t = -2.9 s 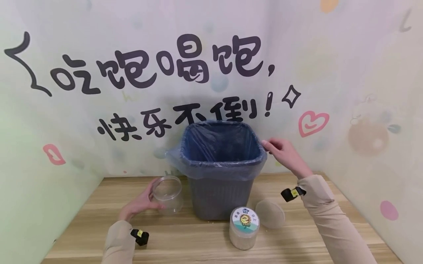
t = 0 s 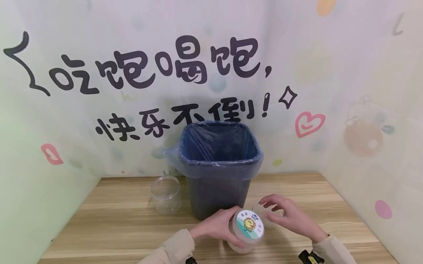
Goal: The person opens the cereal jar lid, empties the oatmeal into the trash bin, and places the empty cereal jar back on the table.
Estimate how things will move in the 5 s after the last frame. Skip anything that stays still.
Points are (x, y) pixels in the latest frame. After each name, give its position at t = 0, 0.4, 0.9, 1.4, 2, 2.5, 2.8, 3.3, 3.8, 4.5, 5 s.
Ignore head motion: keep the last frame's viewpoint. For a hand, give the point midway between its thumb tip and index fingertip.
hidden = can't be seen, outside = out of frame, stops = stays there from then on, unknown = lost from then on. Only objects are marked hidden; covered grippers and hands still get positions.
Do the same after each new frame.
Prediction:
clear plastic cereal jar: (242, 236) (224, 230) (215, 228) (212, 229) (209, 231) (200, 239) (199, 239) (201, 237) (185, 231) (180, 232) (174, 237)
jar lid with cartoon label: (249, 224) (236, 222) (228, 224) (226, 226) (222, 229) (218, 236) (217, 234) (219, 233) (235, 236) stops
left hand: (244, 230) (231, 227) (222, 226) (219, 228) (215, 230) (209, 236) (208, 235) (208, 234) (190, 226) (184, 228) (177, 233)
right hand: (260, 209) (236, 219) (222, 222) (223, 225) (216, 226) (215, 242) (215, 242) (211, 232) (227, 237) (253, 206) (261, 148)

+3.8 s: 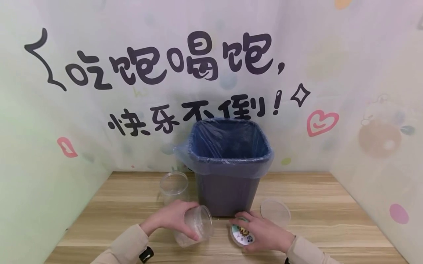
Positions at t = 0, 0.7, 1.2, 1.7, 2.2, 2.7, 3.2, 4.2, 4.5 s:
clear plastic cereal jar: (194, 227) (189, 227) (183, 232) (178, 237) (171, 211) (158, 159) (173, 133) (185, 125) (186, 124)
left hand: (199, 222) (193, 224) (186, 229) (182, 231) (174, 205) (161, 152) (174, 126) (189, 123) (190, 123)
right hand: (234, 235) (262, 205) (271, 147) (262, 143) stops

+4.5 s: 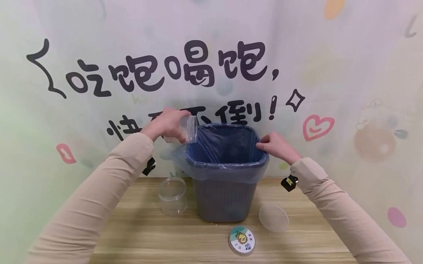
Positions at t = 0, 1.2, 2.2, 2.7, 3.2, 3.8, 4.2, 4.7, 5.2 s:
clear plastic cereal jar: (183, 129) (186, 129) (190, 129) (192, 129) stops

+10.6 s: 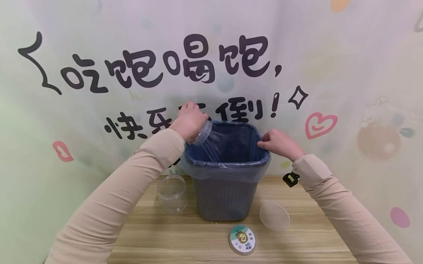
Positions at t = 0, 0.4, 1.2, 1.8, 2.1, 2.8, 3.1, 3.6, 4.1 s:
clear plastic cereal jar: (201, 130) (201, 130) (202, 130) (203, 130) (203, 131) (197, 128) (196, 123) (197, 121) hidden
left hand: (197, 130) (197, 130) (199, 130) (199, 130) (200, 130) (208, 124) (212, 125) (207, 130) unknown

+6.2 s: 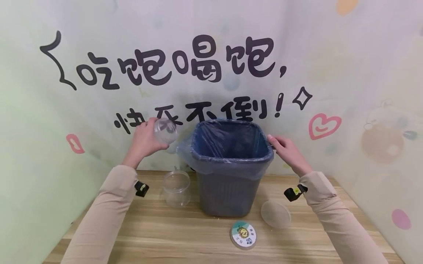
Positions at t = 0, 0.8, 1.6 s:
clear plastic cereal jar: (164, 132) (166, 192) (193, 223)
left hand: (162, 133) (167, 192) (191, 222)
right hand: (267, 140) (273, 168) (272, 180)

